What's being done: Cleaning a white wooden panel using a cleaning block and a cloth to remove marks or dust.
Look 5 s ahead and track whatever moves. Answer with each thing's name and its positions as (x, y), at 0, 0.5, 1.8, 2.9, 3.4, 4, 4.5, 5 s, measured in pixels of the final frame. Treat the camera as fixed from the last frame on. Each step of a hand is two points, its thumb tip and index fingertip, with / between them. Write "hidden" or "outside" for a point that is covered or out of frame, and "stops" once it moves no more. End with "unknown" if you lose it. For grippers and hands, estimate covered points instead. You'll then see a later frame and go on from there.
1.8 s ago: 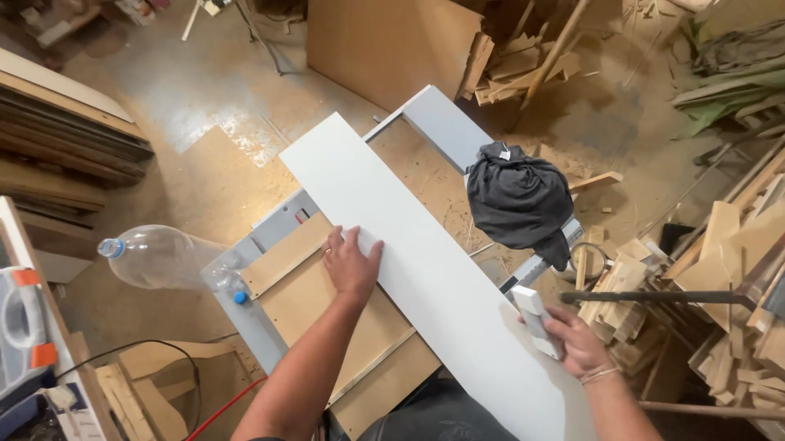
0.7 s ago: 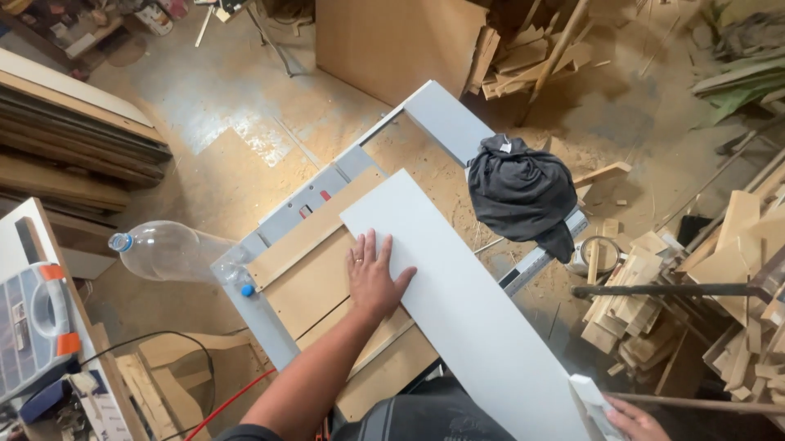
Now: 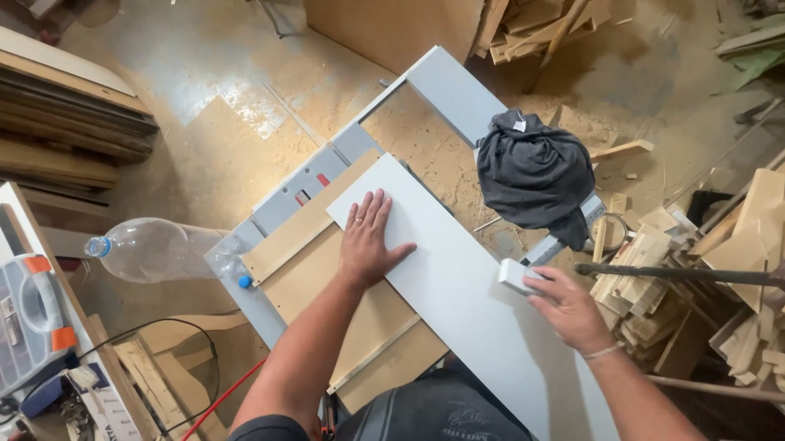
long white wooden panel: (518, 358) (468, 305) stops
small white cleaning block: (525, 279) (388, 158) (474, 247) (432, 192) (460, 212) (390, 132) (338, 156) (372, 123)
left hand: (420, 246)/(390, 200) (418, 245)/(382, 198) (415, 249)/(382, 198) (417, 243)/(383, 195) (418, 241)/(385, 194) (398, 209)/(373, 173) (396, 211)/(370, 185) (393, 207)/(372, 185)
right hand: (530, 299)/(525, 279) (392, 173)/(383, 159) (482, 260)/(471, 248) (432, 198)/(431, 184) (462, 222)/(460, 208) (389, 139)/(391, 129) (349, 160)/(336, 159) (380, 132)/(370, 129)

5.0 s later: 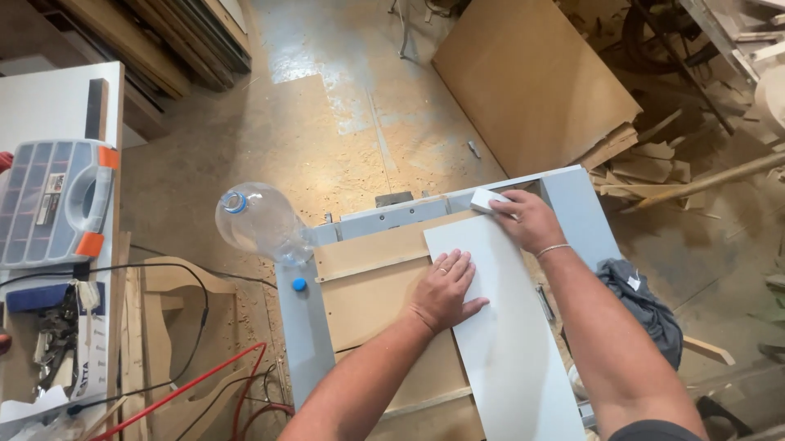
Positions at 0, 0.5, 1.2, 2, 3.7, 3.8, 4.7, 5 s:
long white wooden panel: (525, 402) (525, 402) (525, 402) (525, 402) outside outside (472, 282) (475, 290)
small white cleaning block: (494, 203) (515, 198) (526, 277) outside hidden outside outside outside
left hand: (488, 299)/(475, 266) (495, 311)/(480, 257) (497, 310)/(480, 253) (493, 316)/(478, 259) unknown
right hand: (496, 215)/(489, 207) (511, 206)/(514, 193) (529, 288)/(531, 273) outside unknown

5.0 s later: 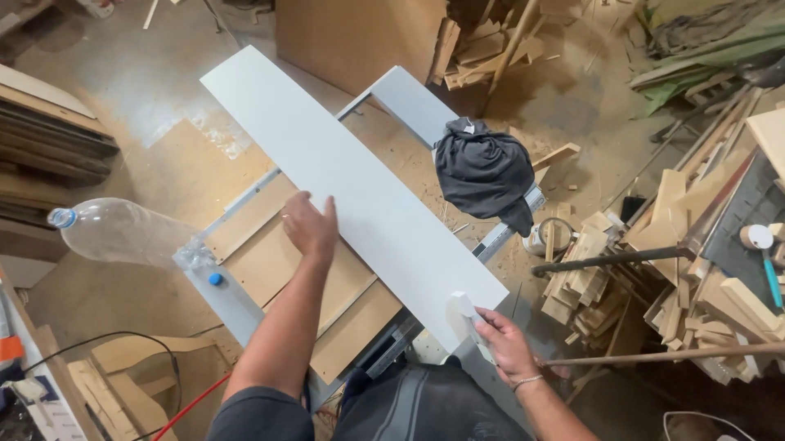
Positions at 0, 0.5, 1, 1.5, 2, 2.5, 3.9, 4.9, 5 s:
long white wooden panel: (358, 196) (335, 172) stops
small white cleaning block: (476, 326) (519, 292) (464, 234) (489, 264) (411, 194) (373, 159) (492, 254) (350, 139) (388, 163)
left hand: (328, 197)/(308, 196) (432, 250)/(410, 218) (445, 252)/(403, 216) (439, 254)/(399, 212) (443, 259)/(401, 221) (444, 258)/(402, 220) (444, 258)/(413, 213) (448, 261)/(405, 221) (445, 258)/(404, 213)
right hand: (478, 323)/(475, 309) (529, 286)/(522, 276) (466, 249)/(459, 235) (495, 283)/(488, 267) (418, 205)/(412, 194) (378, 170)/(372, 160) (492, 265)/(490, 252) (359, 148)/(349, 141) (398, 173)/(386, 166)

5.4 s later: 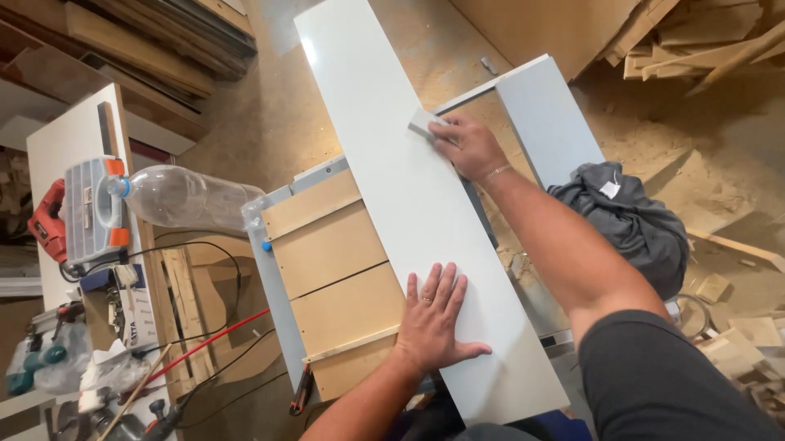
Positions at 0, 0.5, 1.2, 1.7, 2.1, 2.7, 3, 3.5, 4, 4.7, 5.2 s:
long white wooden panel: (405, 184) (405, 184) (405, 184) (420, 228) (473, 295) (485, 334) (471, 300) stops
small white cleaning block: (432, 127) (478, 219) (630, 430) outside outside outside (554, 374) (468, 218) (419, 122) (429, 144) (410, 104)
left hand: (489, 350)/(464, 275) (490, 349)/(463, 274) (468, 382)/(477, 299) (479, 418)/(513, 400) outside/(503, 408) (422, 305)/(413, 250) (436, 306)/(426, 247) (433, 302)/(421, 239) (429, 306)/(422, 242) (427, 303)/(418, 238) (426, 301)/(416, 236)
right hand: (434, 141)/(430, 127) (480, 236)/(474, 224) outside/(628, 427) outside outside outside (546, 393)/(554, 373) (470, 236)/(469, 219) (426, 137)/(420, 125) (438, 160)/(433, 146) (418, 118)/(411, 104)

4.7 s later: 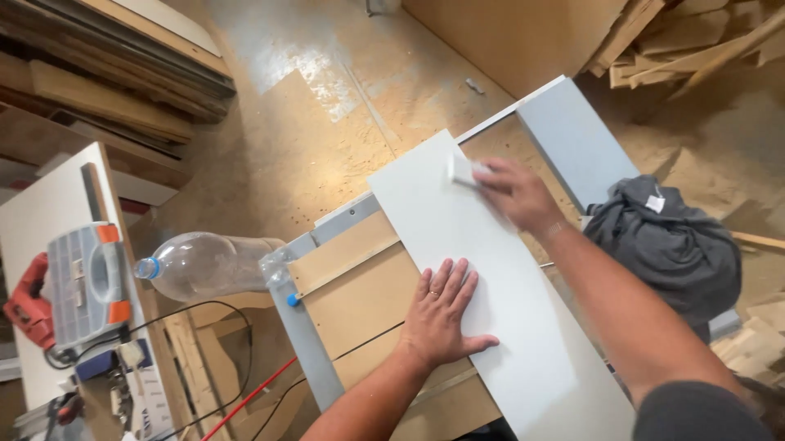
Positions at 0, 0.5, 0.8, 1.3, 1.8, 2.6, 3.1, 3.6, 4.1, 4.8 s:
long white wooden panel: (505, 312) (505, 312) (505, 312) (505, 312) (505, 312) (505, 312) (505, 312) (505, 312) (579, 369) (641, 361)
small white cleaning block: (471, 173) (442, 134) (585, 324) (535, 251) (551, 263) (580, 295) outside outside outside outside
left hand: (496, 342)/(475, 273) (493, 339)/(472, 270) (500, 339)/(476, 269) (501, 336)/(474, 269) (500, 341)/(476, 269) (505, 345)/(480, 272) (512, 366)/(486, 293) outside outside/(569, 432) outside
right hand: (482, 189)/(475, 174) (452, 148)/(443, 134) (598, 350)/(588, 329) (541, 269)/(534, 250) (556, 283)/(553, 262) (587, 313)/(584, 289) outside outside outside outside

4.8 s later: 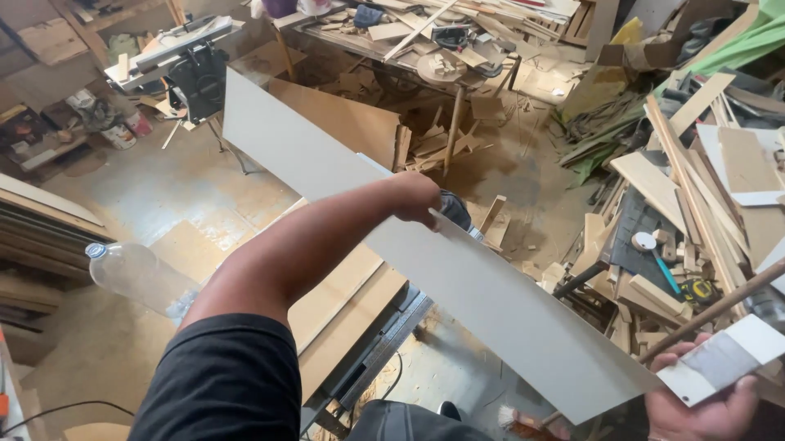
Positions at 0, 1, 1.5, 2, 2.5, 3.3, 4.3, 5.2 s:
long white wooden panel: (411, 233) (345, 251) (318, 224) stops
small white cleaning block: (721, 359) (505, 310) (495, 283) (448, 290) (397, 324) (445, 279) (443, 267) (462, 304)
left hand: (438, 230)/(426, 218) (390, 259)/(375, 245) (408, 297)/(382, 268) (388, 290)/(382, 267) (394, 297)/(385, 262) (391, 293)/(383, 261) (393, 308)/(386, 269) (390, 283)/(361, 250)
right hand: (749, 378)/(718, 335) (515, 303)/(511, 306) (495, 284)/(498, 274) (444, 299)/(451, 291) (400, 338)/(394, 329) (436, 292)/(447, 285) (441, 268)/(445, 254) (468, 318)/(461, 304)

